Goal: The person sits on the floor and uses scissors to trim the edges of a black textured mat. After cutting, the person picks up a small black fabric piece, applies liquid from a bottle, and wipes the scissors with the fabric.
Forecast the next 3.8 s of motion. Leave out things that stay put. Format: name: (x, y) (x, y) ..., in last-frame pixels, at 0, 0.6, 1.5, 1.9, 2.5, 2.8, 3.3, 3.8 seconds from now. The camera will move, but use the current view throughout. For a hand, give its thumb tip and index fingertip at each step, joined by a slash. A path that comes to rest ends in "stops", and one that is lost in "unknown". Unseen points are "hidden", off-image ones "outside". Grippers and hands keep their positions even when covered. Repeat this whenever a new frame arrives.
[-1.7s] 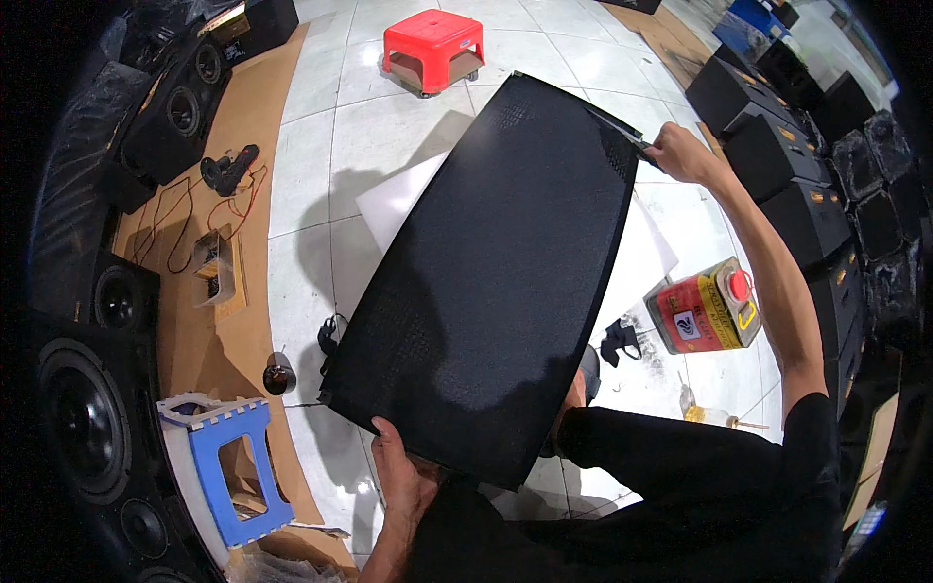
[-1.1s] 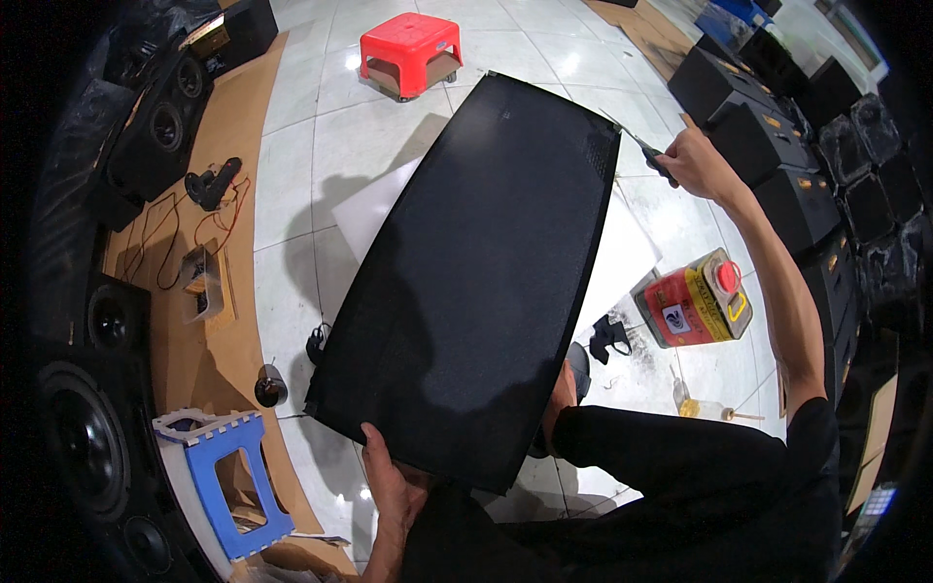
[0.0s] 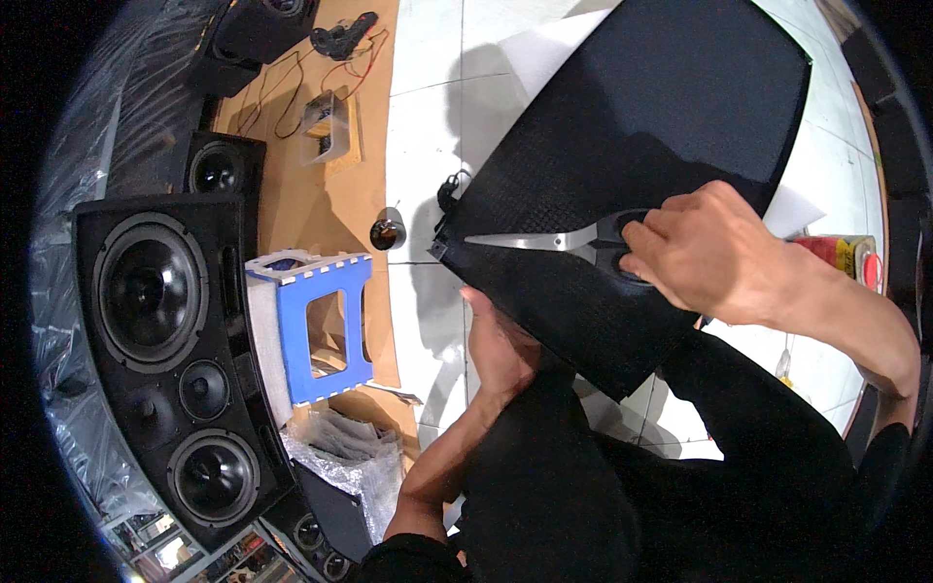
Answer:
black fabric-backed speaker grille panel: (634, 182) (630, 185) (626, 188) (626, 196) (612, 200) (610, 195) (630, 190) (632, 167)
black-handled scissors: (576, 240) (570, 285) (544, 277) (537, 268) (541, 244) (552, 226) (662, 129) (742, 59)
right hand: (650, 267)/(658, 253) (640, 324)/(652, 319) (605, 321)/(611, 309) (592, 313)/(605, 303) (599, 273)/(608, 267) (620, 249)/(627, 235) (705, 158)/(723, 162) (765, 87)/(778, 103)

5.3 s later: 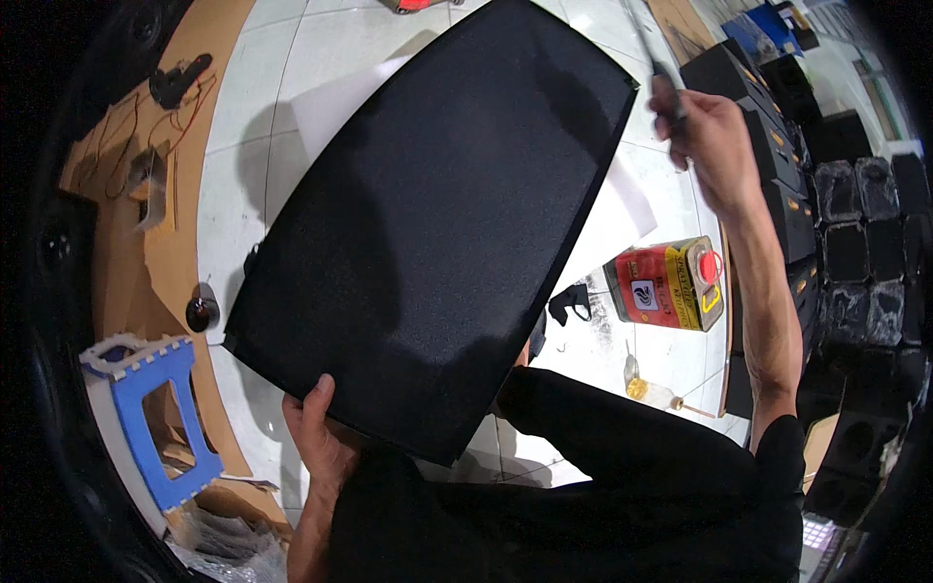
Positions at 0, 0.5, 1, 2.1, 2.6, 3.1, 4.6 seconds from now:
black fabric-backed speaker grille panel: (437, 226) (428, 252) (417, 270) outside hidden hidden hidden
black-handled scissors: (659, 76) (637, 85) (598, 104) (909, 210) hidden hidden hidden
left hand: (317, 376)/(313, 355) (350, 391)/(325, 365) (312, 370)/(306, 350) outside/(145, 523) unknown
right hand: (663, 87)/(646, 111) (653, 102)/(635, 122) (603, 125)/(595, 153) (906, 234)/(853, 204) unknown

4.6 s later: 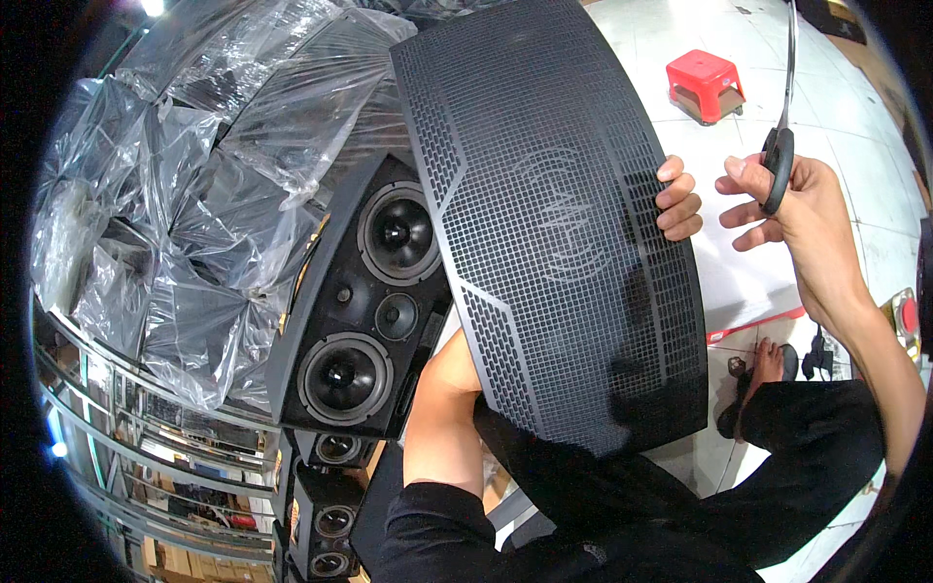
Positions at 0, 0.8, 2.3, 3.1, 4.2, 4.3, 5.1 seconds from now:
black fabric-backed speaker grille panel: (554, 226) (554, 226) (541, 213) (337, 393) (286, 398) (290, 402) (309, 517)
black-handled scissors: (784, 124) (776, 130) (811, 80) (417, 182) (269, 235) (276, 228) (447, 151)
left hand: (584, 188)/(655, 178) (588, 183)/(654, 185) (513, 169)/(572, 142) (305, 442)/(311, 411) (280, 520)/(263, 481) (269, 533)/(256, 495) (326, 539)/(321, 535)
right hand: (733, 159)/(735, 184) (728, 165)/(729, 188) (742, 131)/(743, 155) (405, 244)/(406, 243) (262, 268)/(264, 273) (269, 267)/(271, 270) (419, 194)/(429, 196)

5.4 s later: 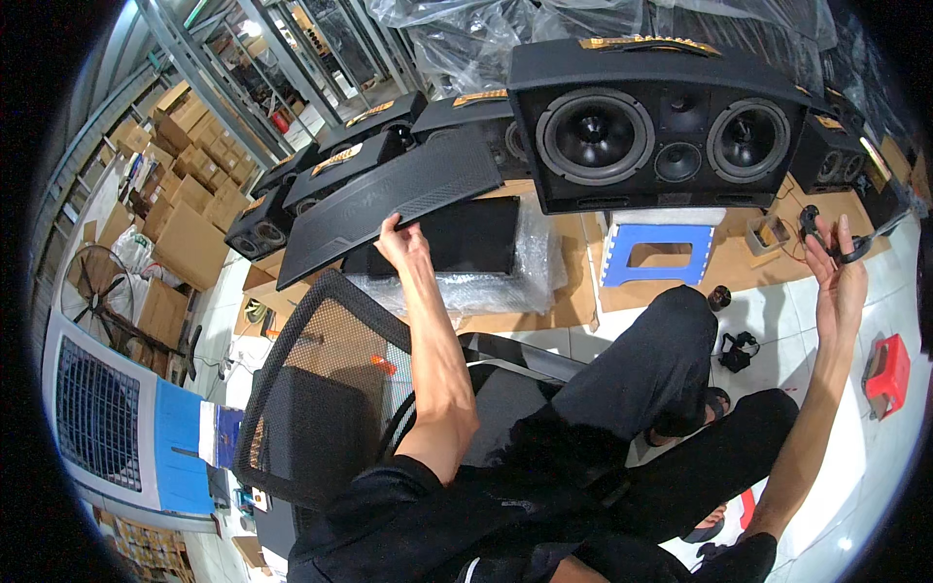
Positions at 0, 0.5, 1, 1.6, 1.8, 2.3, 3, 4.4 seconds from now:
black fabric-backed speaker grille panel: (388, 201) (452, 219) (504, 234) (520, 254) stops
black-handled scissors: (866, 240) (860, 245) (844, 381) (796, 493) (786, 496) (837, 477) (813, 470) (812, 462)
left hand: (398, 215)/(387, 214) (436, 237)/(431, 238) (460, 263)/(451, 250) (434, 192)/(426, 194) (603, 124)/(608, 111) (835, 464)/(821, 471) (806, 478)/(798, 473) (762, 362)/(762, 356)
right hand: (842, 220)/(830, 220) (832, 237)/(818, 231) (834, 253)/(816, 246) (777, 502)/(769, 515) (762, 503)/(760, 510) (802, 477)/(805, 490) (691, 559)/(686, 566) outside

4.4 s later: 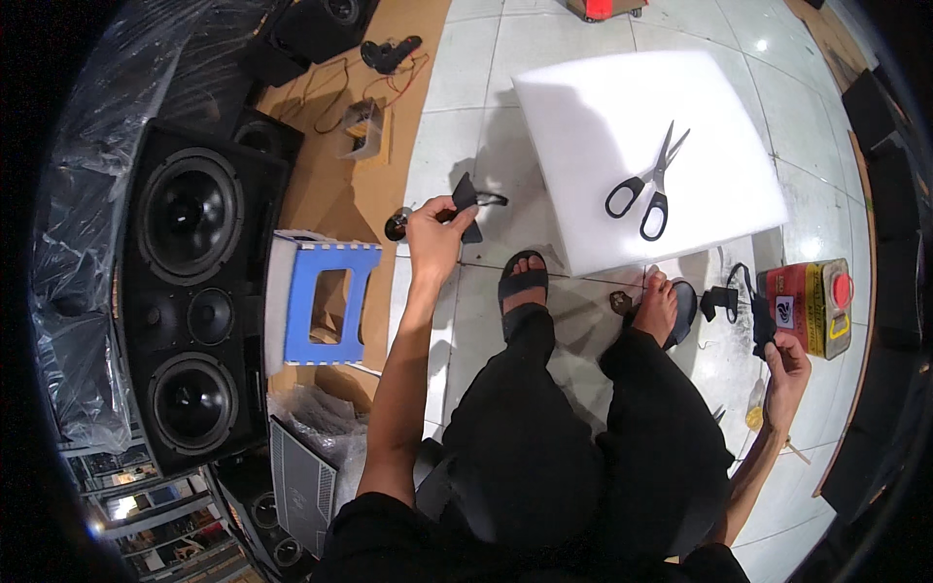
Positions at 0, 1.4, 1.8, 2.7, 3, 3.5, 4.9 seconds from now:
bunch of black fabric scraps: (758, 313) (809, 350) (781, 346) (770, 342) (756, 334) (749, 326) (770, 348)
small plastic bottle with long nozzle: (755, 418) (755, 418) (755, 418) (755, 418) (755, 418) (763, 422) (799, 445)
left hand: (478, 213)/(472, 211) (779, 396)/(780, 380) (788, 332)/(785, 322) (776, 349)/(773, 341) (768, 334)/(764, 327) (762, 329)/(756, 325) (773, 355)/(781, 339)
right hand: (767, 345)/(770, 339) (838, 374)/(843, 358) (787, 377)/(798, 363) (790, 375)/(789, 362) (739, 430)/(740, 435) (754, 417)/(772, 423) (783, 474)/(823, 437)

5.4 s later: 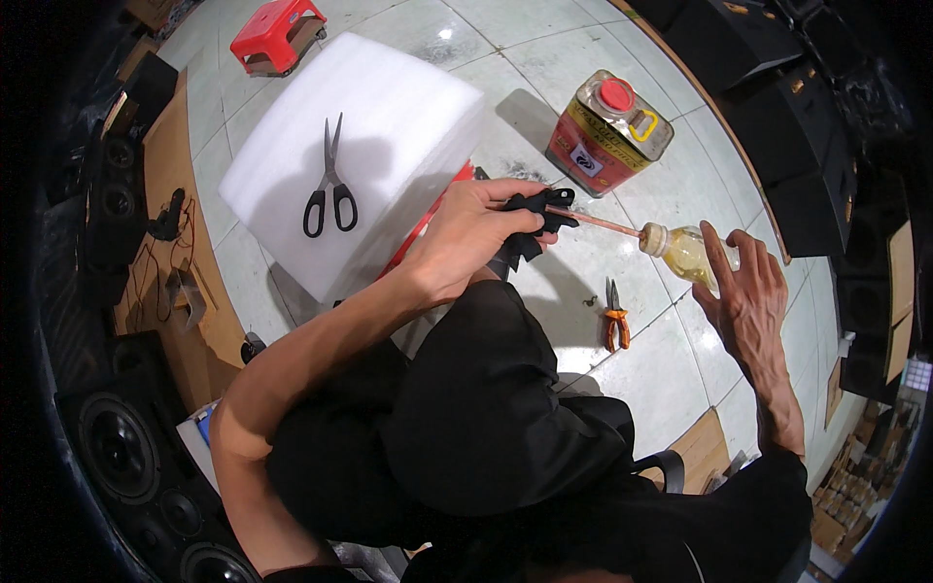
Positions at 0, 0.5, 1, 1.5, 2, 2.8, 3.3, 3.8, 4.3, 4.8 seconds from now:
bunch of black fabric scraps: (536, 217) (536, 220) (532, 218) (529, 214) (530, 217) (532, 220) (527, 212) (529, 206) (533, 204) (512, 183)
small plastic bottle with long nozzle: (685, 254) (684, 254) (675, 258) (663, 254) (676, 246) (680, 248) (665, 254) (633, 243) stops
left hand: (540, 220)/(547, 193) (541, 222)/(548, 195) (536, 221)/(539, 198) (533, 219)/(537, 198) (534, 220)/(538, 193) (537, 220)/(541, 199) (529, 217)/(531, 195) (525, 213)/(530, 191) (532, 209)/(538, 191) (511, 203)/(488, 167)
right hand: (702, 291)/(702, 225) (702, 292)/(701, 227) (687, 289)/(691, 231) (676, 282)/(676, 228) (695, 280)/(692, 218) (699, 283)/(695, 221) (668, 283)/(675, 228) (623, 251)/(645, 230) (591, 260)/(585, 246) (536, 182)/(525, 175)

